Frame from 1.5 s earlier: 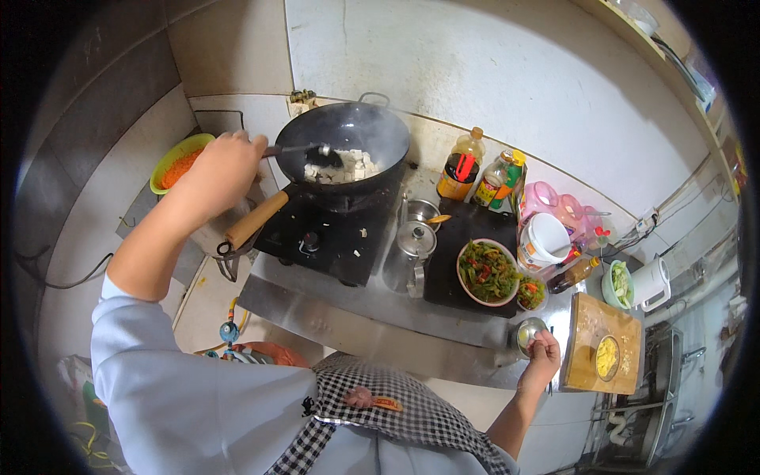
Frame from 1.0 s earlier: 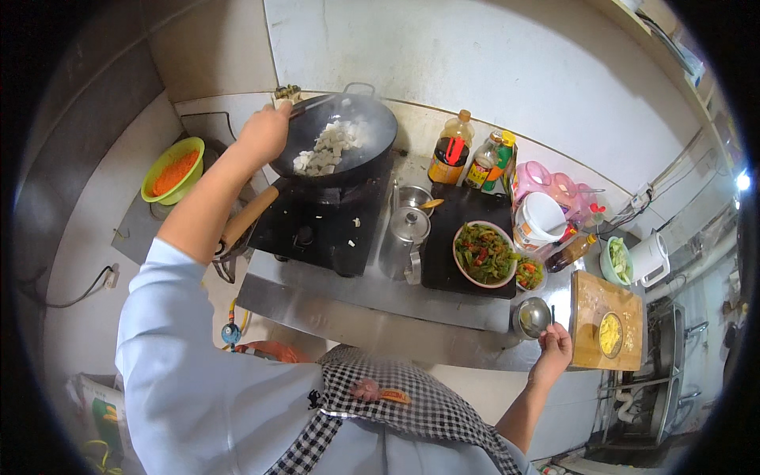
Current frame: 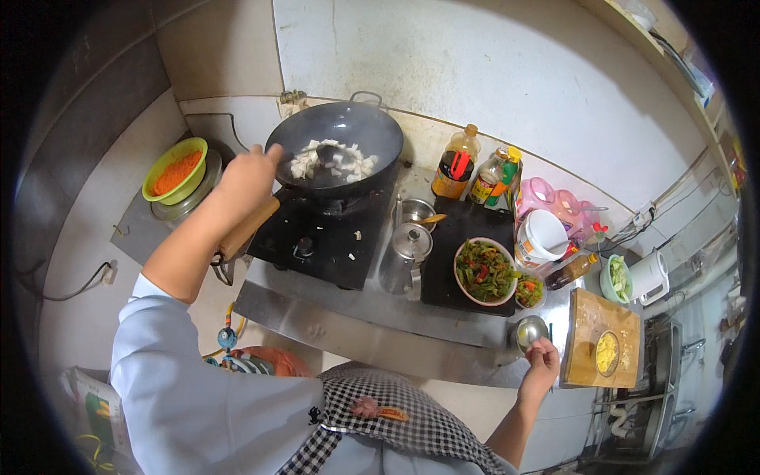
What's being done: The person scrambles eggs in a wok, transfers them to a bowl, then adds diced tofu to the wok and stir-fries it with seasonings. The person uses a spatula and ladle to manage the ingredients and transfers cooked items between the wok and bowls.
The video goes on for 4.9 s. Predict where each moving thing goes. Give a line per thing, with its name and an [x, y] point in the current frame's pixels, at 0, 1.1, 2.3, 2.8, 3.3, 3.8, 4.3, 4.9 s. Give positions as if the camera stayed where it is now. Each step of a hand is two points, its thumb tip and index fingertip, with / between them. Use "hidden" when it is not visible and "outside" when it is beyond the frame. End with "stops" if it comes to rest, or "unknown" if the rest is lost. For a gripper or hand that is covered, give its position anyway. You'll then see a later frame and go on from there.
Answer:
metal spatula with dark wooden handle: [297, 156] [261, 137] [330, 130] [329, 133] [311, 156] [259, 163] [243, 164] [234, 172]
long-handled small seasoning spoon: hidden hidden [535, 194] [540, 199] [556, 156] [405, 115] [379, 113] [365, 99]
left hand: [262, 177]/[271, 158] [236, 161]/[235, 148] [296, 229]/[296, 217] [293, 234]/[296, 221] [271, 215]/[277, 210] [224, 225]/[233, 219] [204, 228]/[216, 223] [196, 237]/[207, 231]
right hand: [539, 347]/[540, 339] [568, 323]/[571, 315] [542, 194]/[542, 196] [552, 199]/[554, 201] [576, 161]/[572, 165] [440, 115]/[433, 117] [419, 109]/[411, 112] [395, 97]/[388, 99]

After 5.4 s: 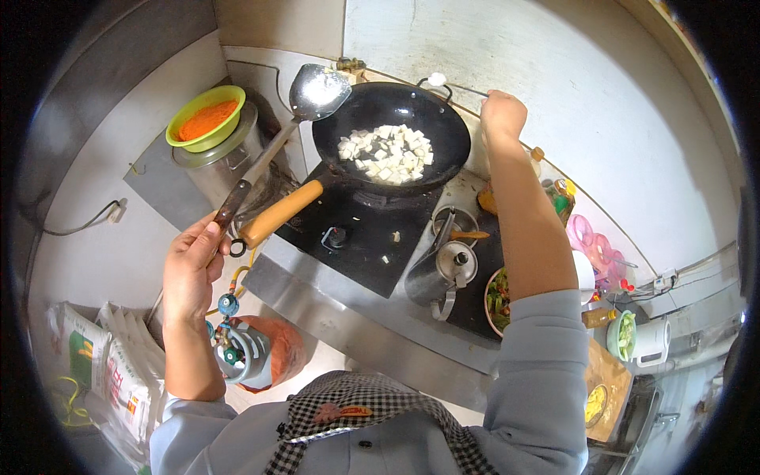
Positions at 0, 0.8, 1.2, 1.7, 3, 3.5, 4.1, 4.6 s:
metal spatula with dark wooden handle: [273, 147] [387, 151] [372, 112] [350, 130] [348, 152] [316, 174] [296, 179] [338, 163]
long-handled small seasoning spoon: [463, 88] [559, 154] [594, 236] [610, 247] [615, 225] [484, 126] [445, 99] [468, 119]
left hand: [214, 222]/[227, 212] [350, 160]/[367, 139] [347, 134]/[361, 116] [297, 187]/[304, 156] [289, 215]/[297, 182] [242, 220]/[260, 192] [222, 230]/[235, 201] [303, 194]/[313, 166]
right hand: [490, 94]/[484, 100] [574, 184]/[575, 180] [599, 246]/[596, 250] [606, 244]/[606, 254] [627, 240]/[622, 240] [520, 141]/[510, 139] [481, 109]/[471, 108] [500, 128]/[491, 129]

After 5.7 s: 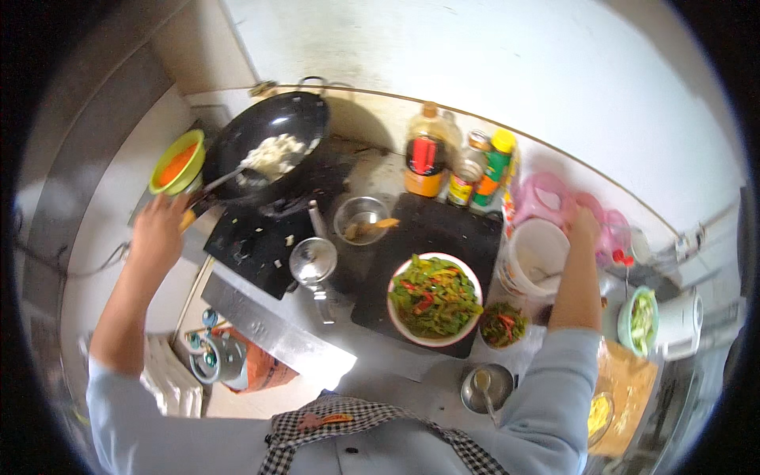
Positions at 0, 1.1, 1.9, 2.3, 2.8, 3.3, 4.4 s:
metal spatula with dark wooden handle: [223, 179] [243, 159] [241, 158] [241, 158] [241, 158] [250, 162] [204, 228]
yellow printed seasoning packet: [511, 190] [511, 190] [511, 190] [515, 176] [484, 215] [385, 95] [295, 92]
left hand: [178, 220]/[185, 197] [195, 185]/[202, 168] [488, 178]/[461, 174] [514, 155]/[500, 146] [468, 136]/[444, 146] [220, 216]/[208, 202] [159, 292]/[150, 280]
right hand: [570, 216]/[573, 216] [503, 404]/[526, 391] [518, 419]/[535, 406] [521, 428]/[529, 418] [496, 279]/[468, 246] [392, 160]/[399, 142] [315, 112]/[320, 113]

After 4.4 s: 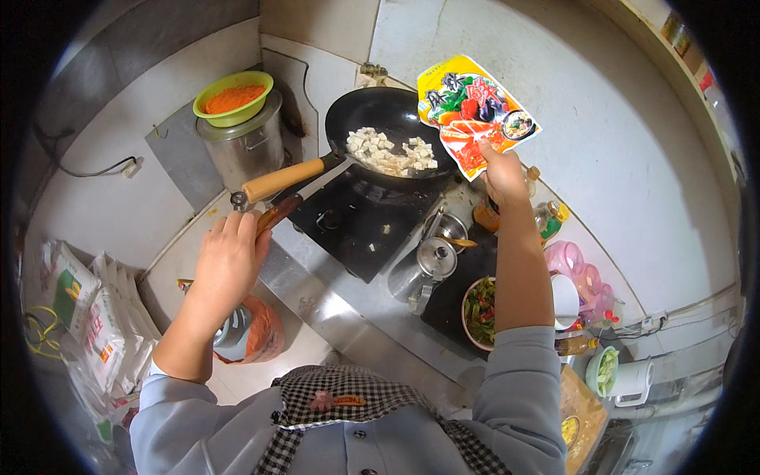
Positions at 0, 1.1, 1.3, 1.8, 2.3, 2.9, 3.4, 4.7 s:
metal spatula with dark wooden handle: [318, 184] [363, 141] [338, 157] [366, 99] [335, 135] [343, 104] [376, 116] [334, 138]
yellow printed seasoning packet: [475, 115] [577, 225] [560, 238] [559, 245] stops
left hand: [263, 237]/[258, 219] [349, 158]/[341, 149] [324, 178]/[313, 168] [366, 120]/[349, 124] [310, 141]/[301, 130] [326, 91]/[315, 104] [339, 109]/[327, 108] [303, 143]/[301, 131]
right hand: [483, 140]/[478, 141] [568, 239]/[564, 235] [557, 232]/[552, 231] [562, 254]/[559, 251] [498, 365]/[504, 356] [485, 402]/[494, 393] [500, 408]/[509, 399] [498, 396]/[505, 386]

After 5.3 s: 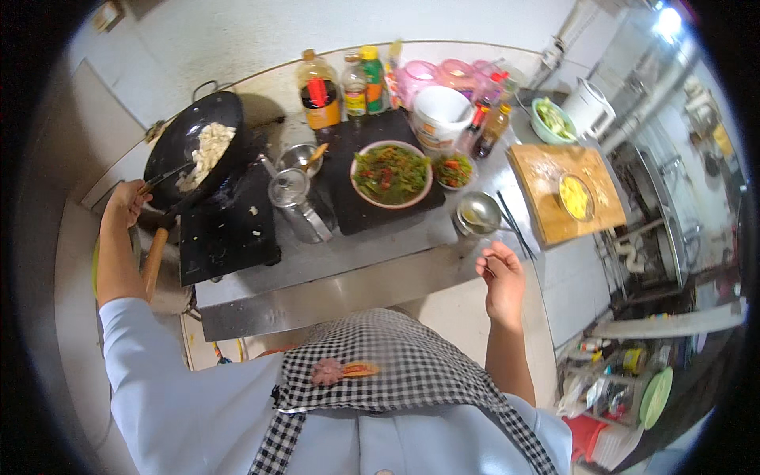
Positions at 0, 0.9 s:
metal spatula with dark wooden handle: [170, 173] [203, 168]
left hand: [141, 179]/[143, 195] [199, 191]/[192, 170]
right hand: [492, 259]/[493, 245] [477, 367]/[478, 363]

